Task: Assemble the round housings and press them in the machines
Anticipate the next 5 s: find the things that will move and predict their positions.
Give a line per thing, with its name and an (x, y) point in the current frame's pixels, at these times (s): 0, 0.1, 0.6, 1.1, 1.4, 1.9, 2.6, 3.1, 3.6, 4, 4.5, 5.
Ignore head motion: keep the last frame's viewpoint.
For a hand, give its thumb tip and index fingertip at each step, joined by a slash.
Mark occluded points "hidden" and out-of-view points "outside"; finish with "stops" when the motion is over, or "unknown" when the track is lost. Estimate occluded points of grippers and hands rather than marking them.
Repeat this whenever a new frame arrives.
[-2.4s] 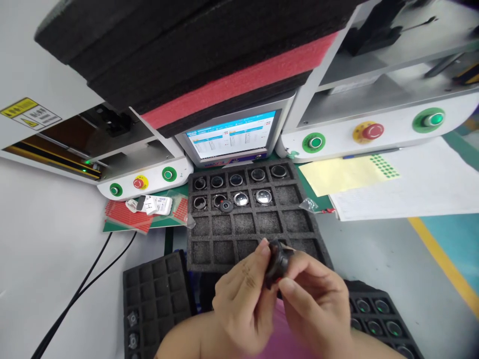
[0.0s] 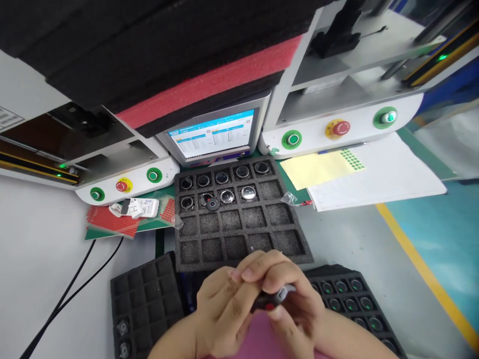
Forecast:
black round watch housing: (272, 297) (276, 294) (281, 281) (275, 282) (259, 290) (255, 298) (243, 252) (240, 177) stops
black round watch housing: (213, 203) (213, 203) (213, 203) (213, 203) (213, 203) (213, 203) (213, 203) (207, 208) (217, 242) (230, 278) (235, 308) (241, 323)
left hand: (256, 307)/(268, 278) (258, 305)/(270, 279) (265, 302)/(275, 275) unknown
right hand: (275, 305)/(265, 294) (279, 300)/(267, 291) (287, 286)/(281, 290) (295, 304)/(270, 285) (254, 296)/(250, 285) (244, 307)/(249, 308) (240, 259)/(232, 252) (233, 173)/(236, 173) (224, 240)/(212, 228) (238, 291)/(215, 281) (249, 316)/(224, 307) (266, 342)/(230, 314)

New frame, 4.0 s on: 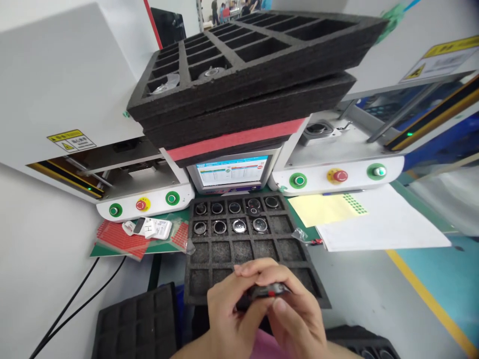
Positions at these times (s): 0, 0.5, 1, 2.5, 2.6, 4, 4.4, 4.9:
black round watch housing: (267, 292) (279, 313) (286, 326) (278, 323) (271, 315) (293, 272) (303, 272) (266, 251)
left hand: (265, 289)/(272, 284) (272, 312)/(286, 296) (263, 323)/(289, 310) (255, 320)/(278, 305) (256, 320)/(271, 303) (271, 273)/(282, 266) (279, 275)/(293, 268) (261, 251)/(265, 247)
right hand: (280, 299)/(259, 290) (292, 319)/(271, 310) (310, 340)/(276, 317) (284, 339)/(261, 307) (287, 326)/(271, 305) (315, 283)/(300, 285) (328, 285)/(310, 281) (331, 243)/(328, 249)

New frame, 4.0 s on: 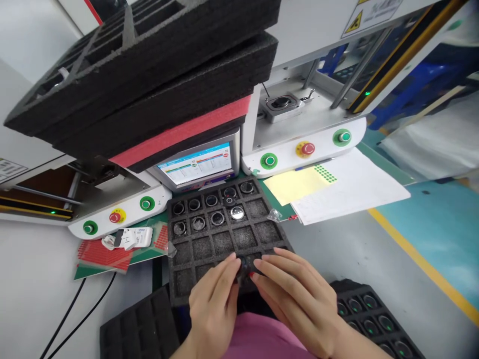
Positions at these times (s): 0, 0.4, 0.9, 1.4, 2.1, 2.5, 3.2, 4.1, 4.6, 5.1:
black round watch housing: (246, 270) (256, 268) (225, 251) (208, 255) (153, 280) (148, 293) (144, 295) (143, 299) (166, 278) (208, 276)
left hand: (229, 274)/(240, 264) (236, 275)/(250, 264) (223, 251)/(227, 245) (209, 256)/(207, 249) (154, 279)/(159, 276) (147, 293)/(153, 289) (142, 294)/(148, 291) (142, 296)/(148, 294) (166, 281)/(171, 272) (206, 295)/(198, 261)
right hand: (263, 279)/(253, 282) (277, 278)/(262, 276) (295, 224)/(294, 230) (286, 215)/(285, 216) (198, 236)/(202, 235) (158, 258)/(160, 255) (158, 258)/(160, 253) (144, 261)/(146, 256) (153, 295)/(165, 303) (211, 285)/(222, 300)

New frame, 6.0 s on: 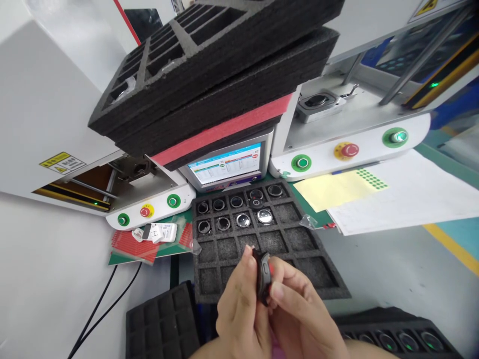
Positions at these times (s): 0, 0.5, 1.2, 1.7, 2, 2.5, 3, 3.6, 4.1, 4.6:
black round watch housing: (256, 199) (256, 199) (256, 199) (256, 199) (256, 199) (256, 199) (256, 199) (256, 199) (255, 208) (253, 259)
black round watch housing: (263, 276) (255, 266) (271, 291) (289, 319) (289, 326) (264, 327) (268, 316) (230, 250) (222, 234) (219, 232)
left hand: (251, 297)/(245, 263) (245, 276)/(252, 247) (264, 304)/(279, 281) (278, 331)/(288, 276) (277, 331)/(293, 285) (261, 332)/(284, 298) (261, 331)/(270, 290) (224, 245)/(231, 243) (223, 237)/(220, 227) (245, 266)/(254, 260)
right hand: (274, 282)/(280, 301) (278, 276)/(273, 277) (278, 292)/(260, 291) (299, 309)/(292, 319) (298, 313)/(294, 327) (273, 335)/(253, 327) (275, 317)/(261, 317) (255, 214)/(258, 206) (249, 210)/(252, 199) (261, 278)/(272, 240)

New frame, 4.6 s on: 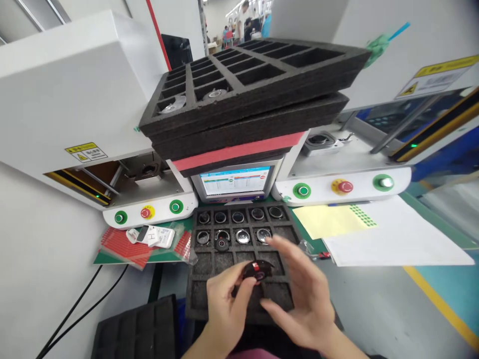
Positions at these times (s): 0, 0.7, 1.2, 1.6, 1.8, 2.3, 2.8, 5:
black round watch housing: (256, 272) (272, 298) (259, 295) (273, 308) (289, 306) (324, 315) (286, 262) (249, 208)
black round watch housing: (222, 242) (222, 242) (222, 242) (222, 242) (222, 242) (221, 237) (219, 237) (223, 214)
left hand: (252, 276)/(261, 271) (263, 306)/(277, 281) (249, 284)/(263, 301) (262, 293)/(274, 309) (262, 274)/(274, 295) (221, 246)/(223, 237) (222, 237)/(219, 238) (191, 226)/(193, 231)
right hand: (271, 287)/(288, 250) (284, 299)/(274, 304) (265, 318)/(256, 272) (269, 317)/(268, 288) (291, 317)/(286, 288) (319, 327)/(316, 298) (280, 261)/(276, 245) (275, 278)/(268, 273)

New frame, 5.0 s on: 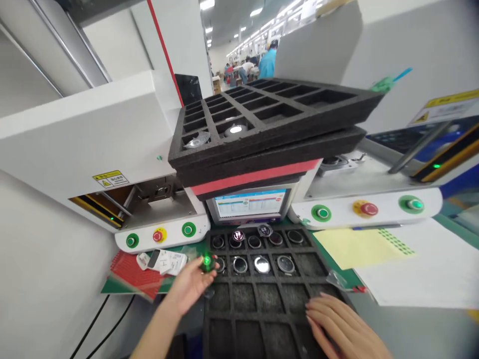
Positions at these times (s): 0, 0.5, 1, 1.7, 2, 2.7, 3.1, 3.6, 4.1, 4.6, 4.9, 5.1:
black round housing with green light: (207, 262) (289, 341) outside (297, 355) (258, 332) (174, 320) (190, 316) (207, 311) (219, 321) (228, 324) (216, 301) (231, 288)
clear plastic film piece: (209, 292) (209, 292) (209, 292) (209, 292) (209, 292) (209, 297) (202, 320) (223, 323) (226, 330) (234, 331) (221, 307) hidden
left hand: (211, 255)/(213, 260) (290, 345)/(294, 338) outside (300, 357)/outside (259, 335)/(266, 335) (177, 311)/(184, 310) (179, 308)/(199, 308) (210, 309)/(215, 303) (206, 315)/(228, 308) (230, 322)/(238, 327) (217, 306)/(218, 307) (234, 290)/(237, 289)
right hand: (316, 325)/(305, 317) (310, 341)/(310, 346) outside (327, 348)/outside (284, 332)/(274, 337) (195, 288)/(198, 282) (196, 304)/(205, 285) (222, 312)/(235, 300) (224, 317)/(238, 301) (233, 315)/(245, 293) (299, 297)/(310, 290) (335, 304)/(346, 300)

